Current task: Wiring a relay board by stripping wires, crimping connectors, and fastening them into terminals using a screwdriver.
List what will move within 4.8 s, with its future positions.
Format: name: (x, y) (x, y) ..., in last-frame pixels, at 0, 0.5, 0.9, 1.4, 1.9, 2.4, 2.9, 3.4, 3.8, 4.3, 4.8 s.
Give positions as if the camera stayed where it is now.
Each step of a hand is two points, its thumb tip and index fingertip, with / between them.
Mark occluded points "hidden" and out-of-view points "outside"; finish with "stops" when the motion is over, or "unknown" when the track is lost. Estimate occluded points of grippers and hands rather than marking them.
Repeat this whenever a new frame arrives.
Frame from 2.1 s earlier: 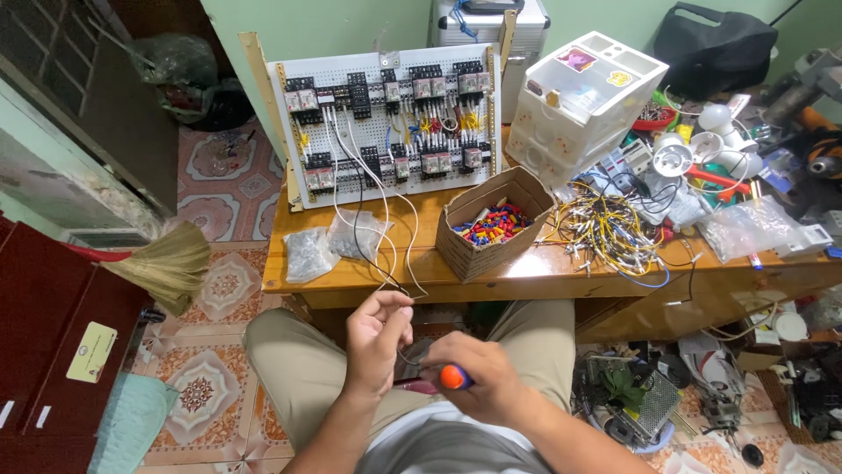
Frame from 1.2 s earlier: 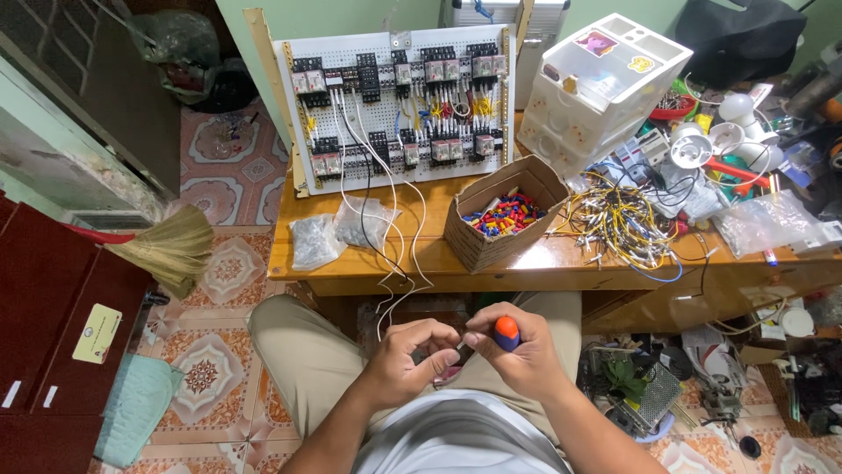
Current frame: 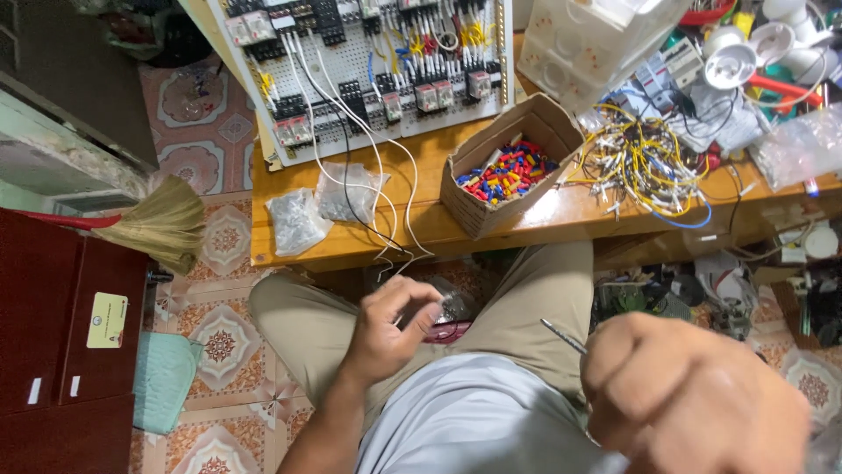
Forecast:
orange and blue screwdriver: (579, 346) (644, 315) (563, 187) (333, 7) (297, 18) (279, 22) hidden hidden hidden hidden hidden
white wire: (389, 267) (381, 237) (384, 235) (383, 235) (374, 231) stops
left hand: (437, 304)/(439, 301) (336, 71)/(335, 67) (312, 42)/(316, 53) (312, 60)/(321, 70) (303, 67)/(315, 73) (300, 67)/(306, 84) (297, 70)/(311, 81) (298, 65)/(316, 73) stops
right hand: outside/(714, 473) (589, 334)/(579, 315) (493, 214)/(526, 158) (323, 26)/outside (292, 35)/(288, 8) (253, 34)/(295, 11) (286, 55)/(260, 21) (275, 38)/(254, 9) (259, 35)/(264, 12) (258, 37)/(262, 15) (253, 33)/(256, 14)

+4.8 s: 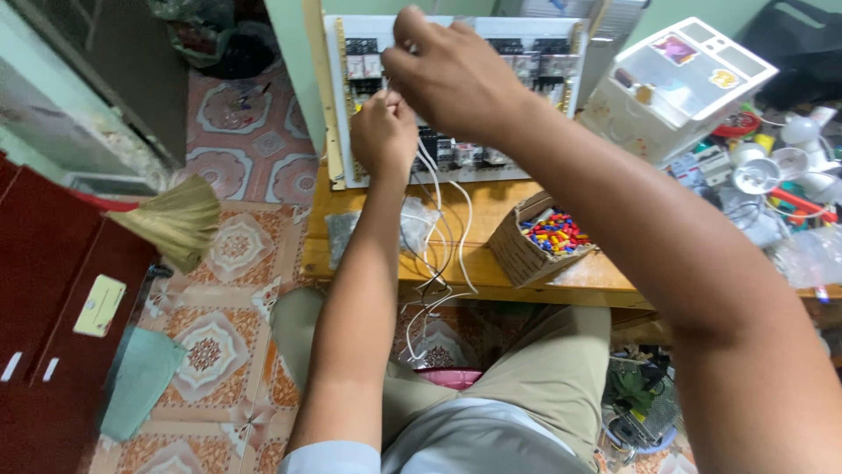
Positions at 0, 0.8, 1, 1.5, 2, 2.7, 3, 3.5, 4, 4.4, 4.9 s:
right hand: (393, 79)/(400, 65) (393, 65)/(402, 56) (393, 64)/(402, 57) (394, 64)/(401, 59) (404, 88)/(400, 66) (386, 82)/(404, 70) (386, 77)/(402, 67) (397, 64)/(409, 55) (426, 83)/(403, 62) (405, 80)/(412, 64) (395, 75)/(421, 59)

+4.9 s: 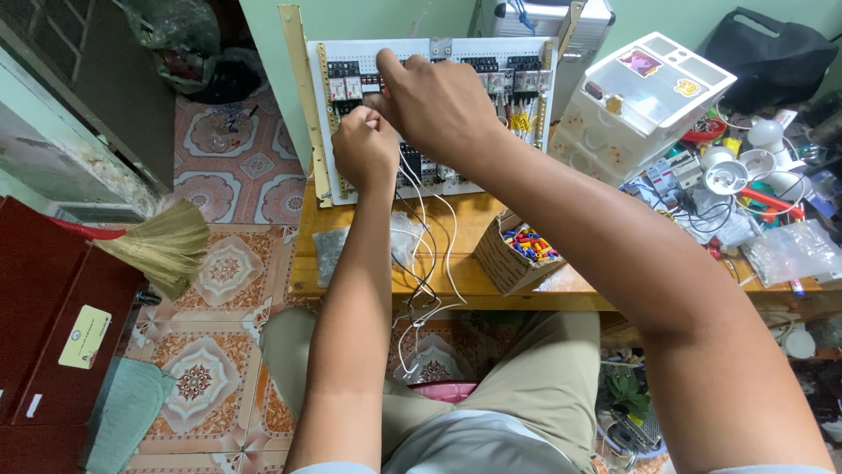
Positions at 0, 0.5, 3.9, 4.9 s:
orange and blue screwdriver: (387, 95) hidden hidden (839, 297)
white wire: (421, 282) (423, 282) (438, 294) (438, 294)
left hand: (376, 118)/(385, 123) (374, 122)/(388, 135) (692, 166)/(696, 167) (725, 179)/(731, 180)
right hand: (371, 96)/(396, 80) (388, 114)/(381, 89) unknown

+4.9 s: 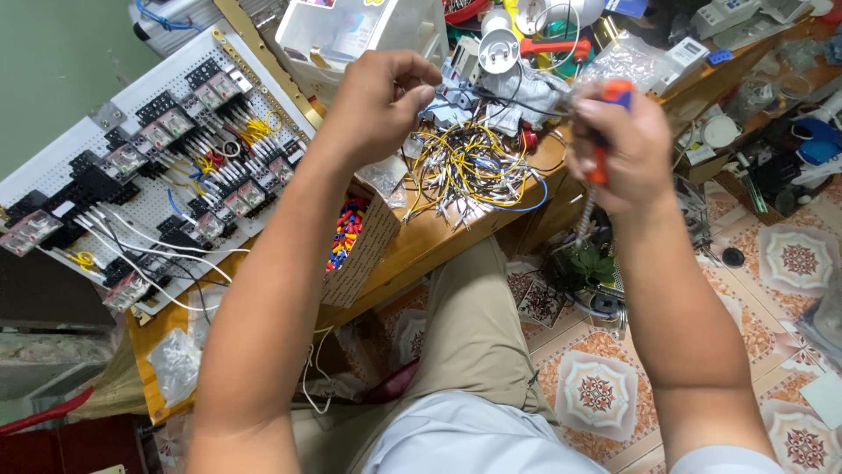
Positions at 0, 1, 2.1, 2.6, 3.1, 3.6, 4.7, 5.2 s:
orange and blue screwdriver: (600, 151) (669, 205) (633, 427) (421, 463) (509, 309) (478, 333) (373, 400) (372, 386)
black wire: (507, 103) (574, 154) (437, 440) (318, 471) (432, 357) (241, 427) (335, 427) (336, 416)
left hand: (432, 88)/(443, 83) (448, 145)/(463, 143) (300, 439)/(304, 439) (204, 455)/(232, 440) outside (250, 461)/(261, 464) (330, 433)/(332, 429) (335, 422)/(330, 423)
right hand: (579, 107)/(576, 108) (663, 165)/(656, 159) (597, 458)/(596, 433) outside (477, 291)/(483, 302) (458, 362)/(472, 345) (341, 418)/(343, 406) (339, 402)/(340, 394)

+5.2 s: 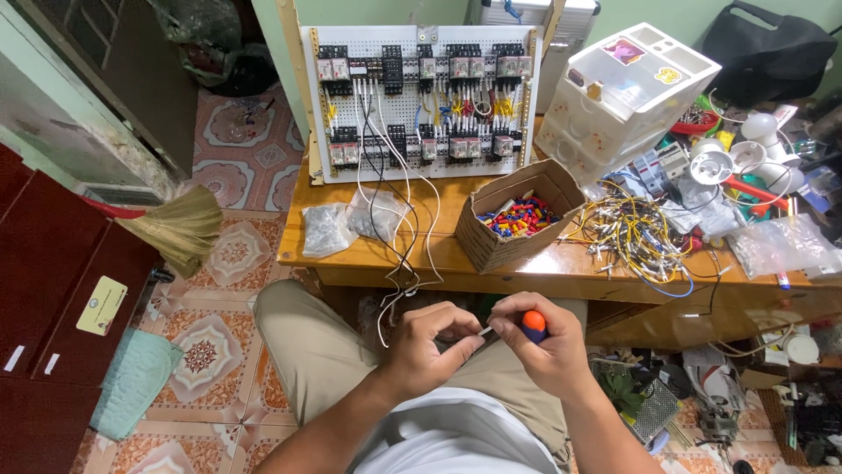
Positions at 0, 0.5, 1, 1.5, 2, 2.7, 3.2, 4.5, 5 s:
orange and blue screwdriver: (533, 327) (563, 289) (510, 92) (397, 54) (384, 57) hidden hidden hidden hidden
black wire: (484, 333) (405, 251) (374, 224) (361, 228) (360, 224) (359, 219) stops
left hand: (480, 337)/(476, 335) (444, 242)/(443, 242) (389, 78)/(389, 84) (376, 99)/(377, 110) (380, 102)/(379, 104) (378, 103)/(378, 107) (381, 101)/(380, 107) (376, 96)/(379, 107) (377, 95)/(379, 106)
right hand: (495, 324)/(498, 319) (529, 289)/(522, 274) (494, 109)/(503, 72) (389, 59)/(389, 48) (372, 59)/(376, 50) (363, 70)/(385, 70) (380, 76)/(368, 59) (369, 74)/(374, 67) (366, 72)/(372, 67)

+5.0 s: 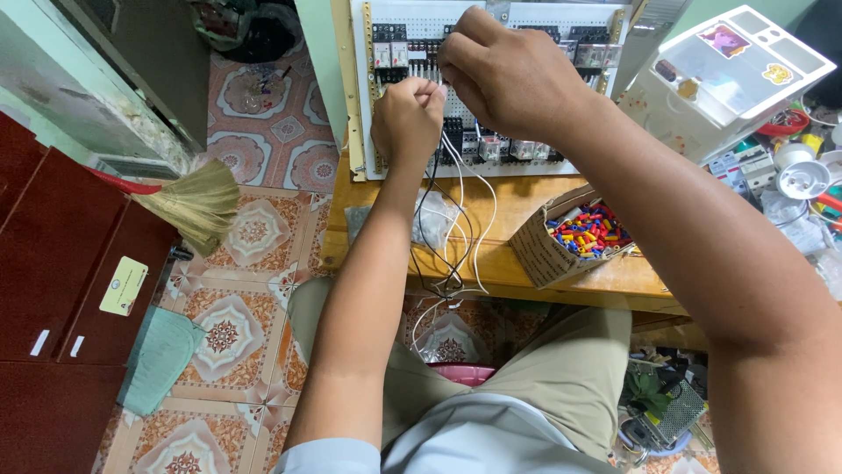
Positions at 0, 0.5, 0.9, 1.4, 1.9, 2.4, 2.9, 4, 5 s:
orange and blue screwdriver: hidden hidden hidden hidden hidden hidden hidden outside (766, 257)
black wire: (416, 224) (416, 223) (416, 222) (417, 222) (421, 221) (423, 214) (423, 208) (429, 203) (439, 247)
left hand: (440, 88)/(442, 100) (438, 90)/(443, 104) (440, 88)/(442, 101) (440, 87)/(444, 99) (440, 87)/(441, 102) (421, 87)/(426, 104) (419, 93)/(431, 108) (449, 109)/(437, 87) (457, 306)/(462, 296)
right hand: (447, 70)/(453, 63) (449, 69)/(453, 65) (449, 67)/(451, 62) (447, 70)/(451, 63) (472, 86)/(449, 62) (452, 77)/(448, 73) (458, 78)/(454, 80) outside (636, 367)/(615, 384)

